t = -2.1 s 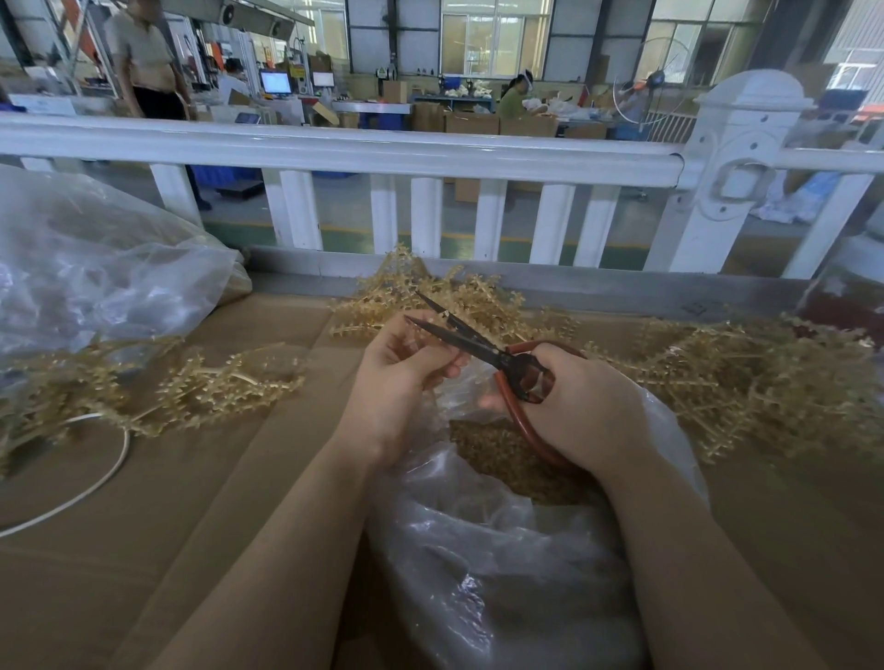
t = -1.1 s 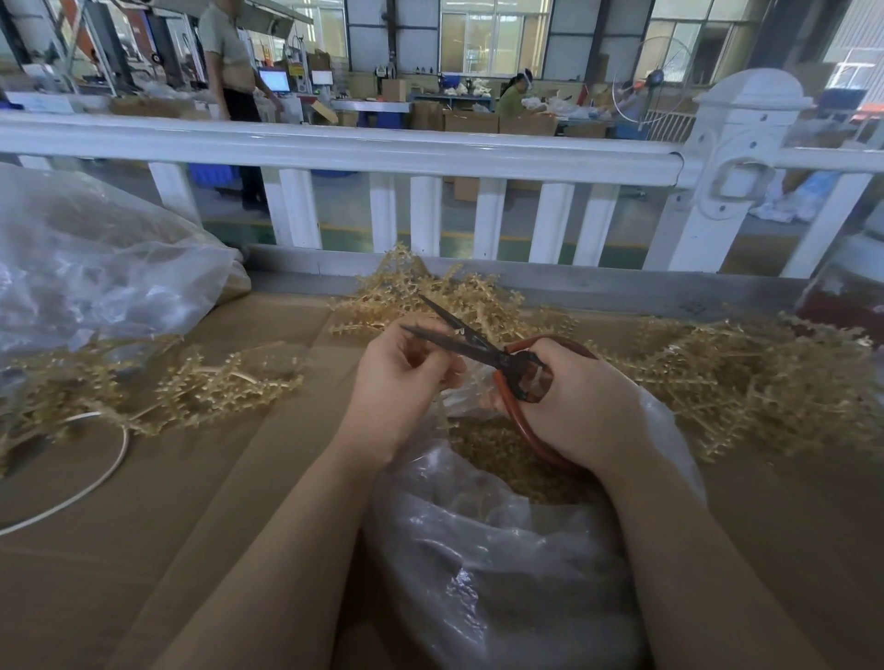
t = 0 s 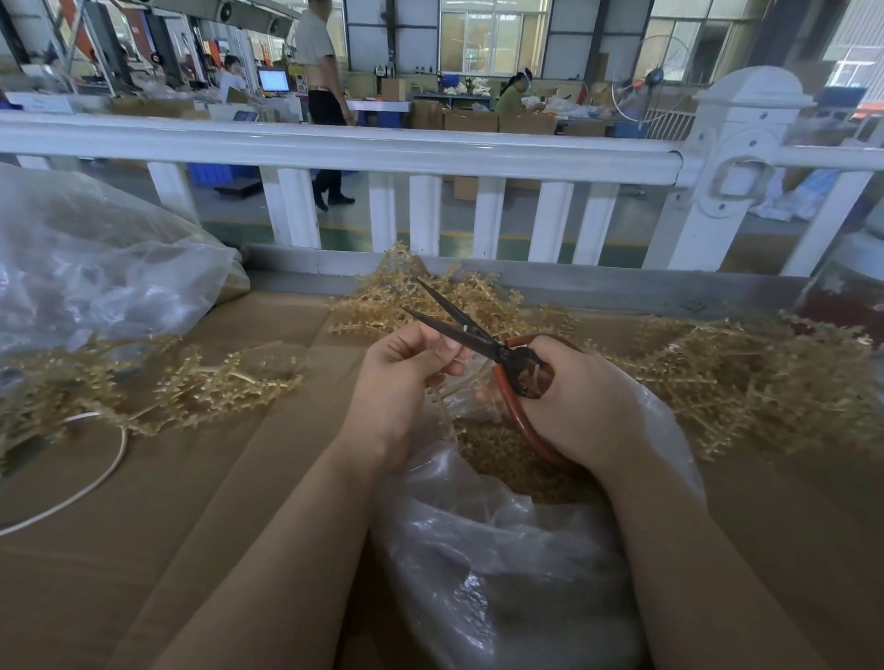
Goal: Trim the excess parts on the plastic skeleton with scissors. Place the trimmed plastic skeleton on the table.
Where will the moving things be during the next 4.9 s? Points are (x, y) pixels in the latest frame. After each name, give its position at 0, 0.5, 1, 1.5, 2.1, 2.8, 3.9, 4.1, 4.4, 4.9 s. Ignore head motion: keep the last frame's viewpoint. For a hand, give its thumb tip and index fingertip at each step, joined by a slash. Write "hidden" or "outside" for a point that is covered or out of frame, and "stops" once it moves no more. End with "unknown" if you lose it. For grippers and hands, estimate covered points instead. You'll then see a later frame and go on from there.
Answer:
red-handled scissors: (506, 356) (508, 355) (516, 339) (535, 322) (573, 300) (503, 358) stops
gold plastic branch skeleton: (456, 356) (458, 358) (476, 362) (493, 361) (486, 327) (446, 326) stops
left hand: (453, 347)/(458, 352) (453, 340)/(458, 345) (465, 346)/(461, 341) (491, 357)/(475, 344) (465, 351)/(469, 355) (442, 344)/(439, 331) (445, 346)/(444, 339) (447, 348)/(451, 345) stops
right hand: (488, 369)/(506, 366) (488, 369)/(511, 382) (482, 371)/(491, 378) (500, 359)/(500, 360) (530, 330)/(539, 328) (469, 391)/(507, 366) (472, 387)/(510, 370) (471, 387)/(508, 368) (472, 390)/(505, 371) (477, 382)/(509, 372)

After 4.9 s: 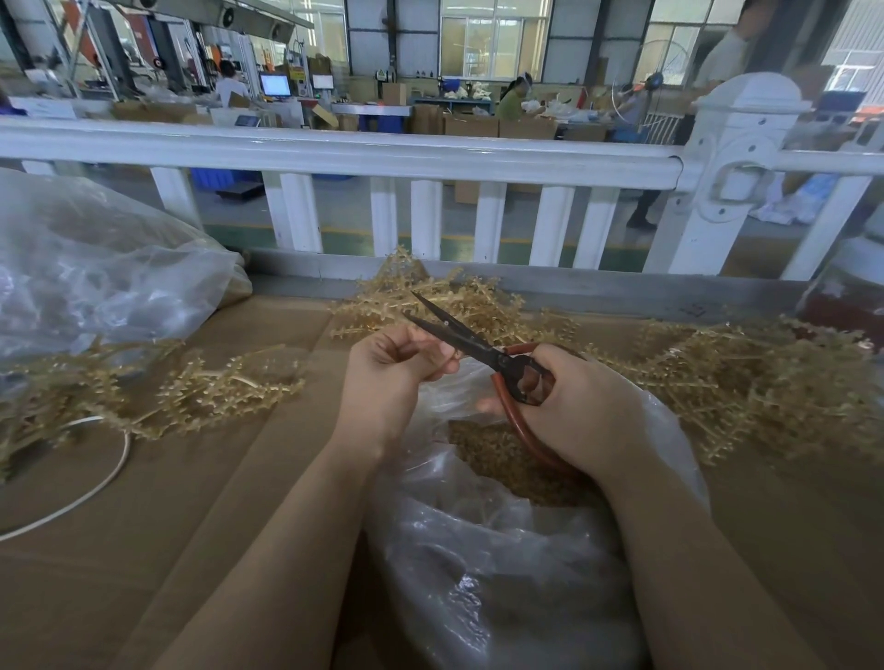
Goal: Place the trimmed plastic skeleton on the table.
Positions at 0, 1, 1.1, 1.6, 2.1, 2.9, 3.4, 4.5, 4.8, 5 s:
gold plastic branch skeleton: (449, 334) (450, 335) (450, 335) (448, 339) (449, 337) (444, 332) (445, 338) (456, 342) (462, 346) (462, 347)
left hand: (446, 353)/(453, 353) (455, 358)/(459, 358) (452, 360)/(455, 359) (448, 363)/(458, 354) (453, 364)/(453, 358) (431, 335)/(436, 316) (435, 347)/(436, 343) (455, 350)/(444, 332) (457, 353)/(451, 342) (457, 351)/(450, 345)
right hand: (478, 387)/(510, 377) (477, 390)/(508, 370) (480, 391)/(511, 371) (480, 393)/(514, 380) (484, 390)/(515, 378) (487, 383)/(513, 375) (481, 390)/(515, 372) (480, 384)/(514, 380) (495, 379)/(521, 390) (497, 378)/(517, 385)

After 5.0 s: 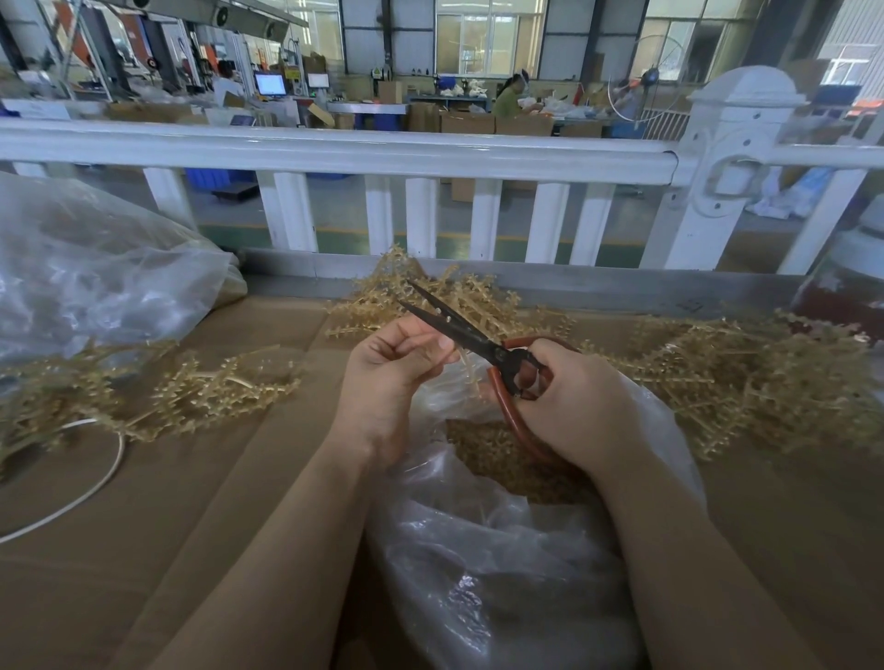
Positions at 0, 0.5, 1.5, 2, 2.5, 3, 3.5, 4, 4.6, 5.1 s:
red-handled scissors: (503, 358) (503, 360) (502, 361) (501, 359) (501, 360) (526, 341) (517, 347) stops
gold plastic branch skeleton: (456, 345) (458, 346) (452, 337) (448, 333) (449, 333) (434, 326) (261, 333) (237, 370) stops
left hand: (450, 349)/(443, 343) (448, 348)/(456, 346) (442, 347)/(459, 337) (445, 346)/(467, 331) (447, 345)/(465, 330) (392, 328)/(399, 322) (194, 345)/(194, 335) (320, 338)/(321, 305) (422, 371)/(426, 310) (432, 341)/(422, 317)
right hand: (491, 376)/(511, 382) (496, 374)/(507, 369) (471, 389)/(495, 367) (475, 393)/(495, 376) (476, 386)/(499, 371) (492, 365)/(524, 353) (496, 368)/(522, 358) (488, 372)/(526, 367) stops

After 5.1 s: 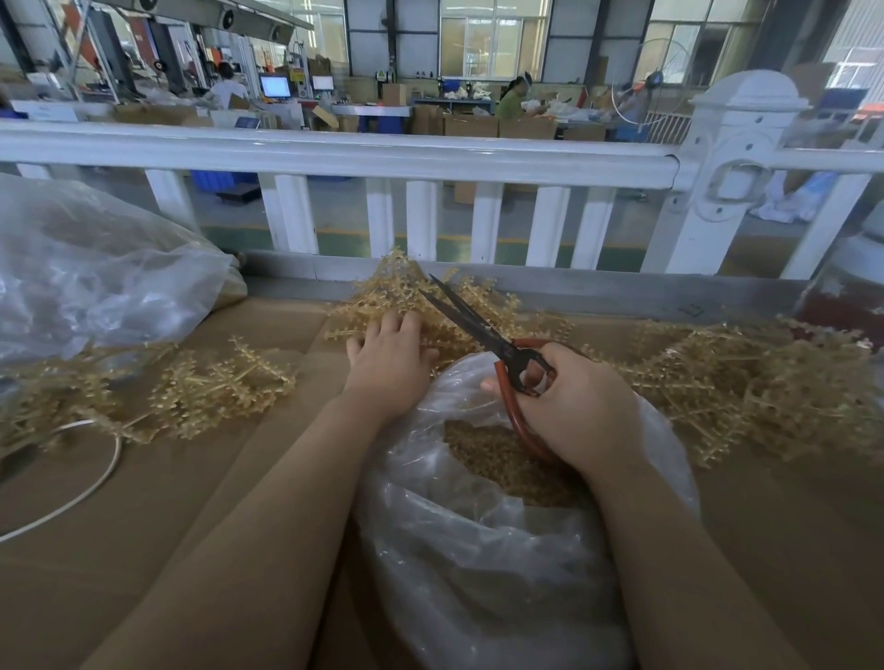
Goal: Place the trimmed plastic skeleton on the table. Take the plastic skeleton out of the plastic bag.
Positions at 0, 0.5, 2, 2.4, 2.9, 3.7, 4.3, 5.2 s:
red-handled scissors: (512, 356) (505, 363) (521, 329) (520, 330) (528, 328) (559, 313) (525, 329) (569, 318)
gold plastic branch skeleton: hidden (417, 319) (452, 348) (456, 352) (475, 357) (511, 378) (493, 371) (504, 360)
left hand: (431, 344)/(421, 320) (438, 346)/(421, 331) (415, 292)/(439, 304) (412, 299)/(420, 313) (390, 298)/(397, 316) (496, 404)/(477, 385) (494, 391)/(468, 359) (514, 335)/(482, 355)
right hand: (487, 371)/(519, 369) (482, 376)/(515, 376) (497, 356)/(493, 367) (501, 359)/(494, 367) (501, 380)/(501, 376) (526, 367)/(517, 359) (487, 377)/(497, 359) (514, 365)/(524, 352)

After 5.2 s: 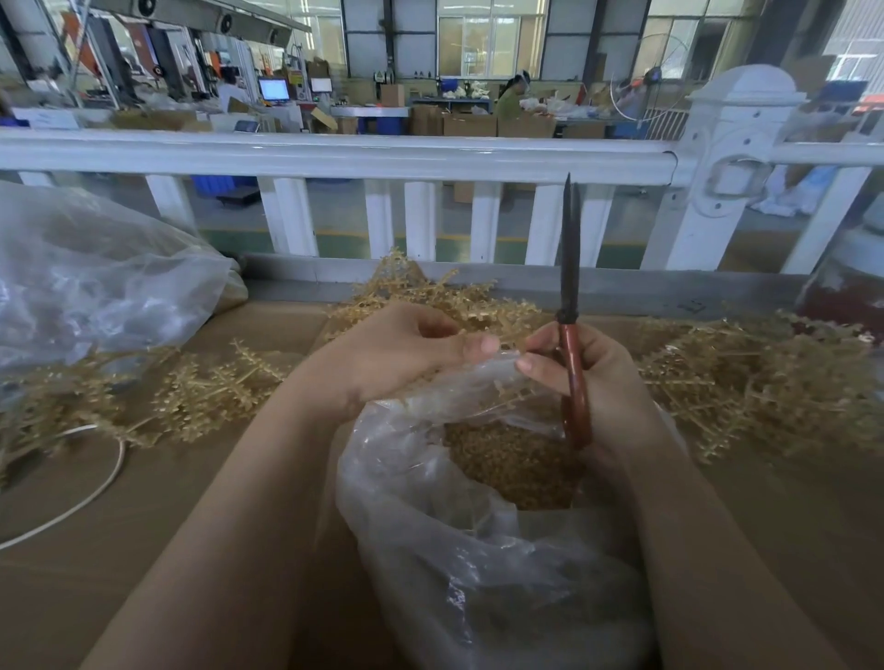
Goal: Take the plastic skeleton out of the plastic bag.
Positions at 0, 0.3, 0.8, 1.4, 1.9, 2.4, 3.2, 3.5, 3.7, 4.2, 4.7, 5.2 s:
red-handled scissors: (568, 316) (566, 322) (572, 310) (575, 310) (576, 308) (555, 320) (549, 322) (564, 315) (554, 317) (538, 321) (537, 316) (515, 338)
gold plastic branch skeleton: (503, 359) (509, 310) (509, 343) (514, 351) (488, 359) (475, 334) (495, 379) (497, 368) (490, 370) (477, 387) (467, 385) (447, 373)
left hand: (512, 334)/(481, 354) (513, 333)/(510, 324) (490, 332)/(474, 343) (543, 402)/(516, 340) (496, 375)/(496, 378) (477, 350)/(470, 350) (497, 400)/(504, 338) (501, 355)/(465, 316) (503, 376)/(499, 387) (515, 406)/(514, 398) (505, 390)/(506, 381) (455, 350)/(454, 354)
right hand: (514, 364)/(523, 351) (514, 361)/(519, 347) (527, 337)/(524, 356) (527, 352)/(518, 360) (525, 346)/(514, 351) (513, 358)/(519, 377) (504, 370)/(509, 368) (516, 355)/(516, 354) (507, 361)/(509, 358) (487, 373)/(500, 363) (490, 364)/(499, 360) (476, 377)/(502, 352)

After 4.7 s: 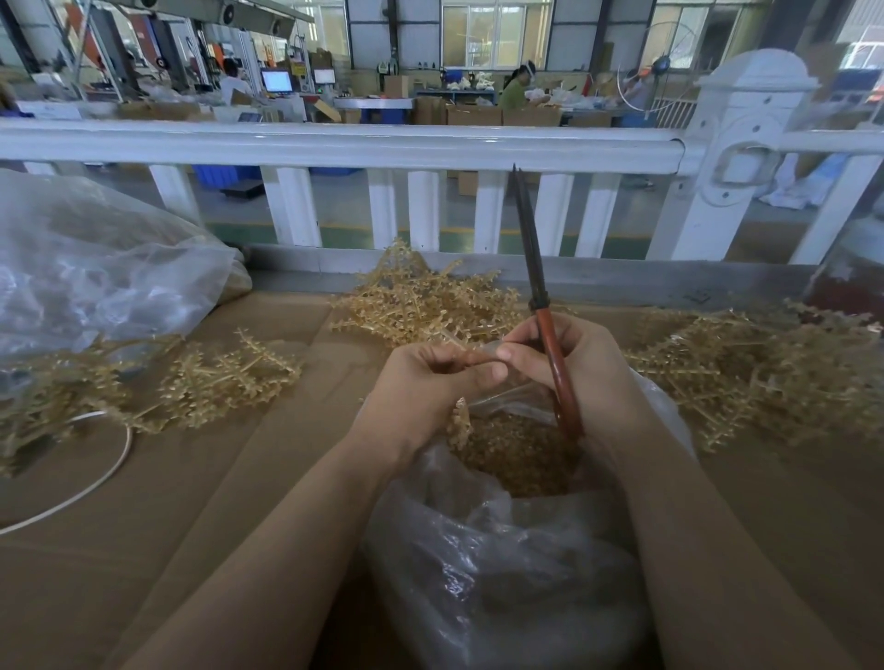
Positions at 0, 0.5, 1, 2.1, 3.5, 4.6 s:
red-handled scissors: (540, 304) (518, 325) (508, 353) (505, 361) stops
gold plastic branch skeleton: (470, 373) (450, 361) (433, 352) (429, 360) stops
left hand: (508, 377)/(509, 369) (458, 338)/(457, 342) (437, 334)/(420, 366) (442, 337)/(451, 341) (458, 361)/(464, 361) (442, 353)/(450, 347)
right hand: (492, 352)/(502, 348) (479, 364)/(505, 340) (472, 392)/(498, 363) (474, 395)/(511, 384) (472, 397)/(494, 369) (476, 397)/(497, 373)

